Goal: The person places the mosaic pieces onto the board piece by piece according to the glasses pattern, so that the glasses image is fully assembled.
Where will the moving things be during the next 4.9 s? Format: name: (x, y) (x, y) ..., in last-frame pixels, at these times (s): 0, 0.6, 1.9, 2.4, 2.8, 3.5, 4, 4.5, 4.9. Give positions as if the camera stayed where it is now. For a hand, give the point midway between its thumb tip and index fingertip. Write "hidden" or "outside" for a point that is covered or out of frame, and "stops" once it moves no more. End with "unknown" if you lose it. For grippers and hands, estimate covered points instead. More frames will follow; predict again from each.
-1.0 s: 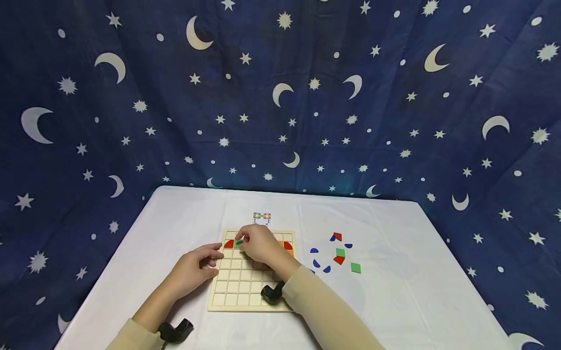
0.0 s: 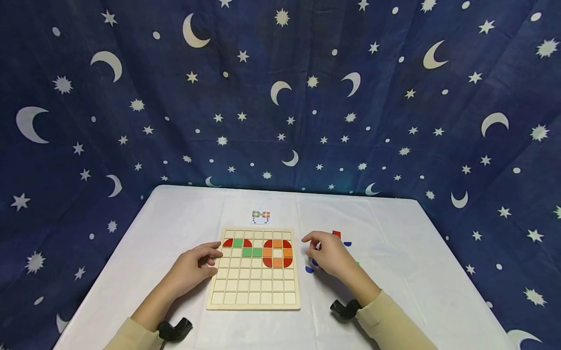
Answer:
green square tile: (338, 250) (338, 250) (308, 255) (268, 255) (242, 255) (226, 249) stops
right hand: (306, 248) (339, 250) (312, 255) (271, 255) (244, 254) (229, 248) (229, 252) (227, 254) (241, 249)

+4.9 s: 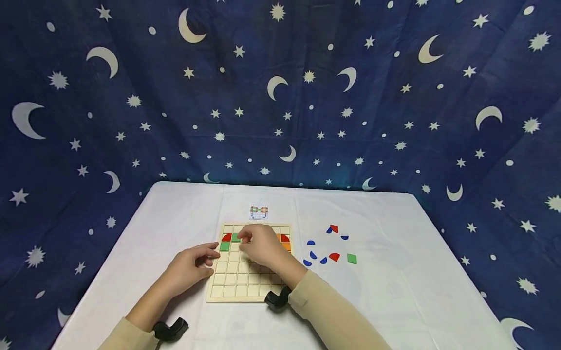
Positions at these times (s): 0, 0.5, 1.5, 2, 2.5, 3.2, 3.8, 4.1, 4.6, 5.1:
red quarter-circle tile: (335, 228) (335, 228) (334, 227) (334, 228) (310, 232) (249, 253) (224, 256) stops
right hand: (240, 244) (288, 240) (337, 230) (336, 230) (312, 236) (251, 256) (226, 260) (223, 259) (225, 257) (230, 257)

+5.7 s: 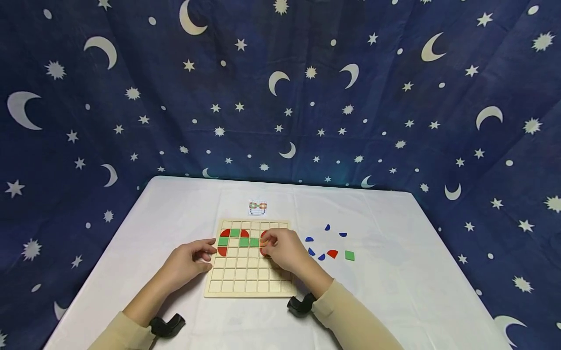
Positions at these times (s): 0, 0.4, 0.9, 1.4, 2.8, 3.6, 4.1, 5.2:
green square tile: (350, 256) (350, 256) (350, 256) (351, 256) (257, 259) (232, 251) stops
right hand: (263, 248) (298, 247) (336, 253) (356, 259) (261, 262) (236, 254) (235, 254) (297, 250)

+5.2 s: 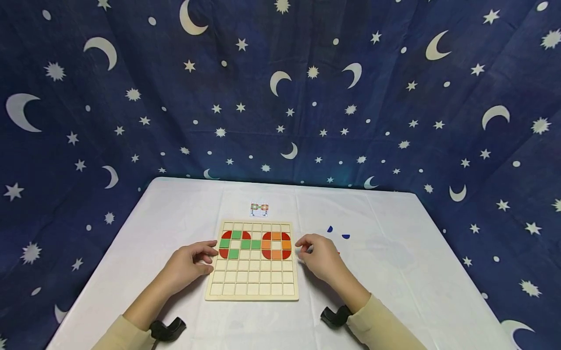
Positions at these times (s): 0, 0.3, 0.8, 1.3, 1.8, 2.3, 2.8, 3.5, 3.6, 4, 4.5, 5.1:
red quarter-circle tile: hidden hidden (334, 256) (332, 260) (331, 260) (330, 259) (311, 256) (271, 254) (265, 254) (249, 253) (245, 253) (243, 254)
right hand: (299, 253) (323, 252) (335, 261) (335, 264) (332, 264) (330, 265) (310, 262) (269, 260) (263, 259) (247, 258) stops

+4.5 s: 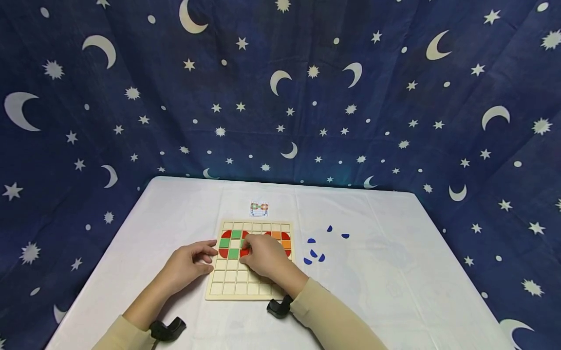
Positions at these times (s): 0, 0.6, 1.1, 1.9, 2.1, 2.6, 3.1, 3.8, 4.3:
blue semicircle tile: (313, 254) (313, 254) (313, 254) (313, 254) (313, 254) (313, 254) (311, 254) (290, 256) (259, 261)
right hand: (243, 257) (246, 255) (246, 255) (281, 253) (295, 252) (316, 251) (314, 257) (292, 259) (260, 265)

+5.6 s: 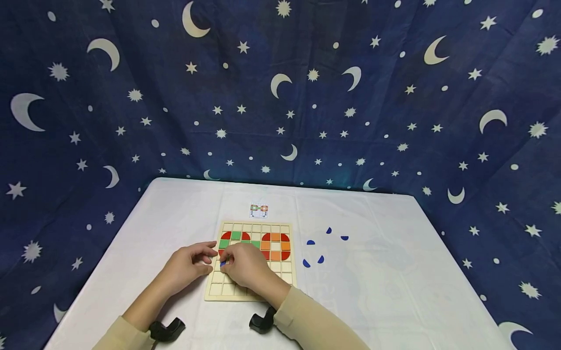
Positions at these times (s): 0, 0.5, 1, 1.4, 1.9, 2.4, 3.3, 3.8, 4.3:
blue semicircle tile: (306, 263) (306, 263) (306, 263) (306, 263) (306, 263) (305, 264) (252, 273) (226, 276) (222, 274)
right hand: (222, 268) (224, 268) (253, 262) (287, 261) (305, 268) (306, 269) (252, 277) (226, 281) (221, 279)

